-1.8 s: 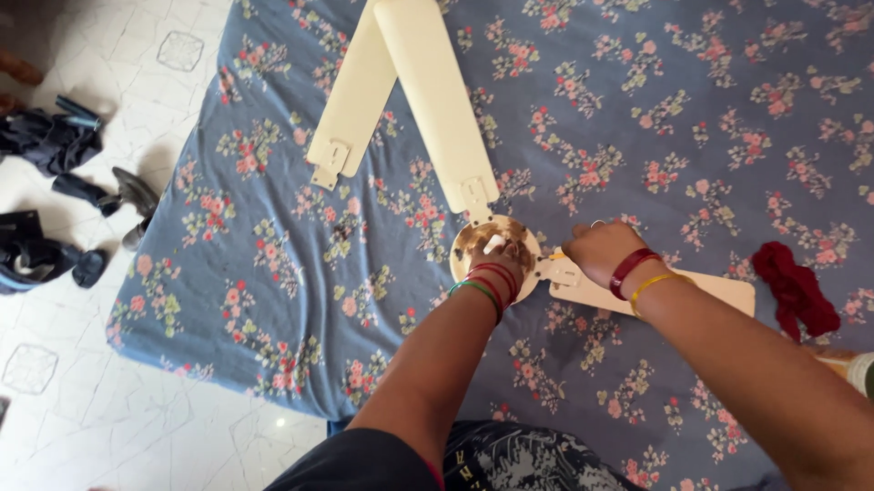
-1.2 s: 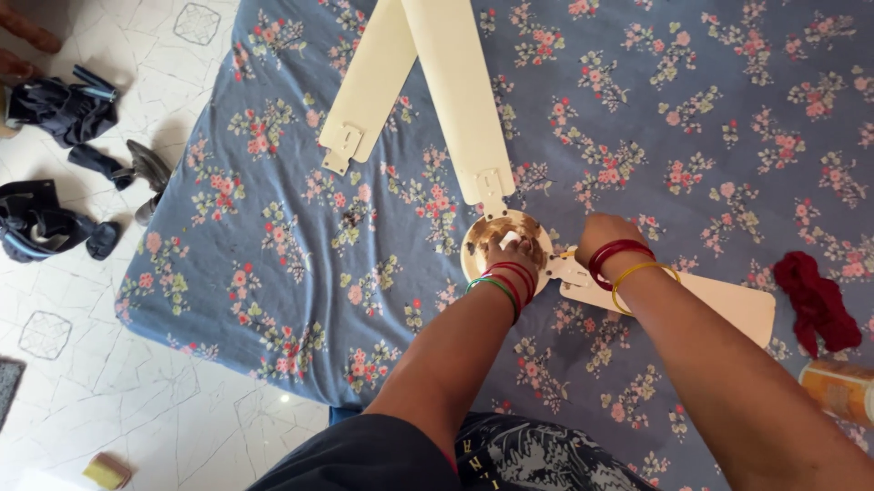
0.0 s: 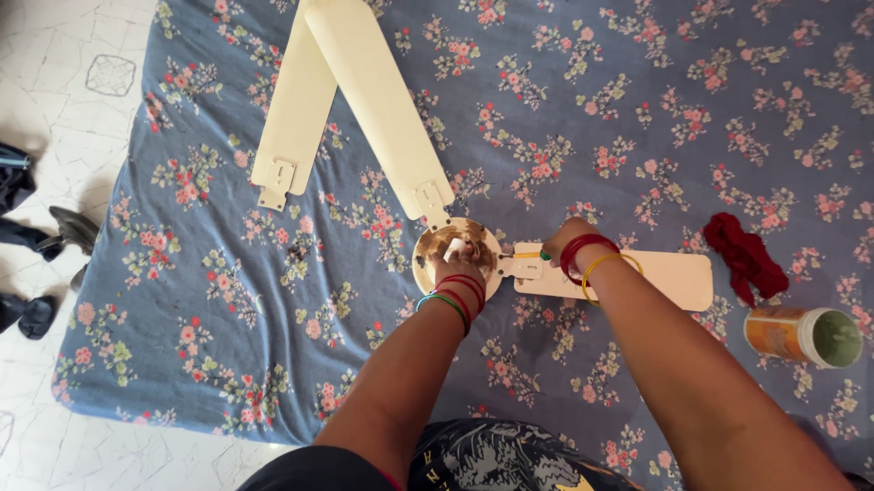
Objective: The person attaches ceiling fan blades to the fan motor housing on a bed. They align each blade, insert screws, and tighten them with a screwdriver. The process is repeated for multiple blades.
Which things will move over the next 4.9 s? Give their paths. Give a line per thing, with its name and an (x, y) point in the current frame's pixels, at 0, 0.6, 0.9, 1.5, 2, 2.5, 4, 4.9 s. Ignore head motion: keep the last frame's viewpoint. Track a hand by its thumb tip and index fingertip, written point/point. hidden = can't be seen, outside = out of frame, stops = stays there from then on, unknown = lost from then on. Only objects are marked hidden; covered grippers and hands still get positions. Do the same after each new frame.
yellow screwdriver with green handle: (534, 255) (520, 252) (518, 256) (517, 251) (529, 258) (522, 254) (519, 250) (527, 252)
left hand: (474, 279)/(476, 258) (476, 279)/(474, 261) (475, 287)/(463, 272) (479, 282)/(481, 255) (475, 285)/(478, 261) stops
right hand: (548, 254)/(561, 256) (543, 253)/(541, 254) (535, 249)/(540, 250) (537, 257)/(534, 255) (541, 250)/(544, 264) (543, 262)/(541, 261) (538, 252)/(533, 254) (546, 267)/(544, 267)

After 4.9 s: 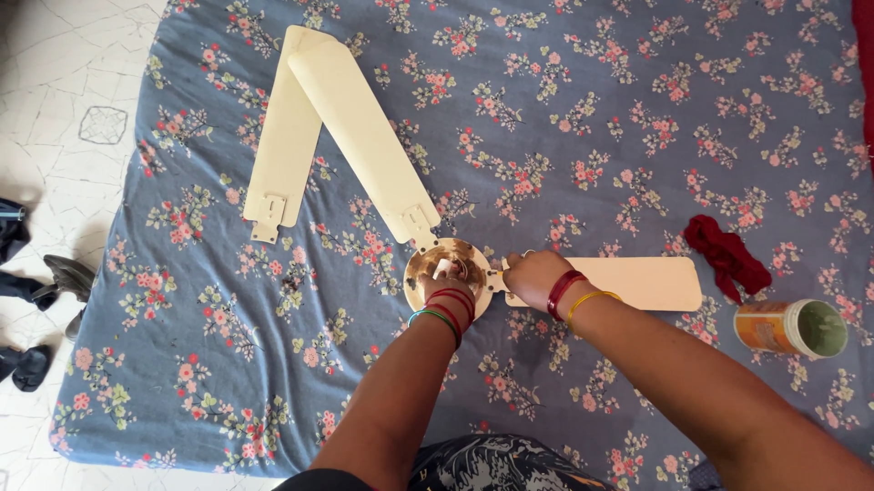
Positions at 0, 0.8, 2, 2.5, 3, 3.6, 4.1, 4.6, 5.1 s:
yellow screwdriver with green handle: (504, 269) (506, 268) (507, 271) (497, 271) (500, 270) (505, 268) (521, 297) (511, 296) (505, 293)
left hand: (467, 295)/(460, 278) (424, 293)/(433, 278) (422, 275)/(445, 265) (424, 276)/(447, 268) (422, 276)/(447, 267) (457, 293)/(460, 273) (451, 289)/(448, 277) (453, 285)/(452, 272) (447, 298)/(456, 276)
right hand: (523, 282)/(522, 281) (522, 273)/(517, 259) (540, 283)/(526, 268) (518, 271)/(515, 274) (508, 271)/(503, 270) (523, 280)/(517, 276) (539, 302)/(540, 294) (531, 304)/(532, 297) (522, 300)/(526, 293)

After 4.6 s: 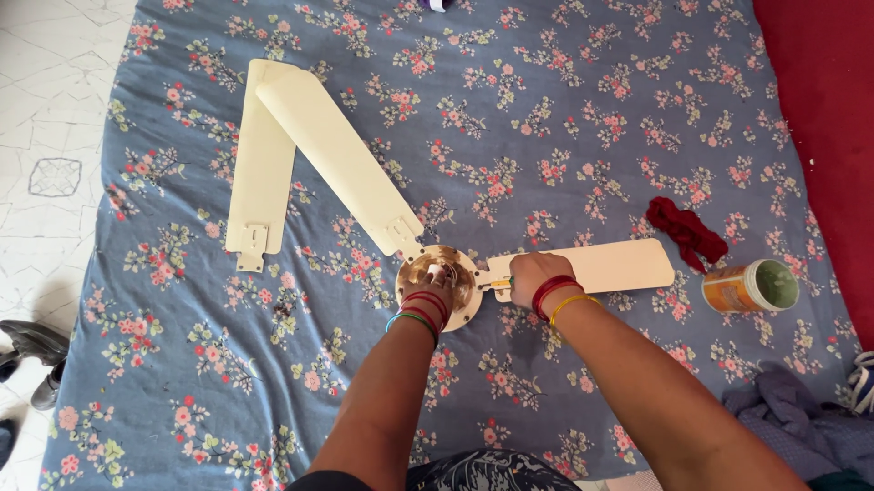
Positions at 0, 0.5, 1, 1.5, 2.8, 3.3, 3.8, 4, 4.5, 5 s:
left hand: (446, 283)/(443, 272) (443, 295)/(448, 274) (446, 293)/(449, 275) (450, 298)/(454, 279) (431, 276)/(447, 271) (407, 283)/(431, 272) (406, 286)/(432, 274) (405, 283)/(429, 274) (404, 284)/(429, 274) (425, 282)/(408, 276)
right hand: (523, 287)/(523, 281) (515, 285)/(518, 278) (522, 286)/(519, 279) (510, 280)/(508, 275) (508, 278)/(521, 272) (511, 285)/(508, 281) (515, 271)/(522, 268) (512, 281)/(523, 267) (512, 278)/(508, 279) (494, 278)/(506, 281)

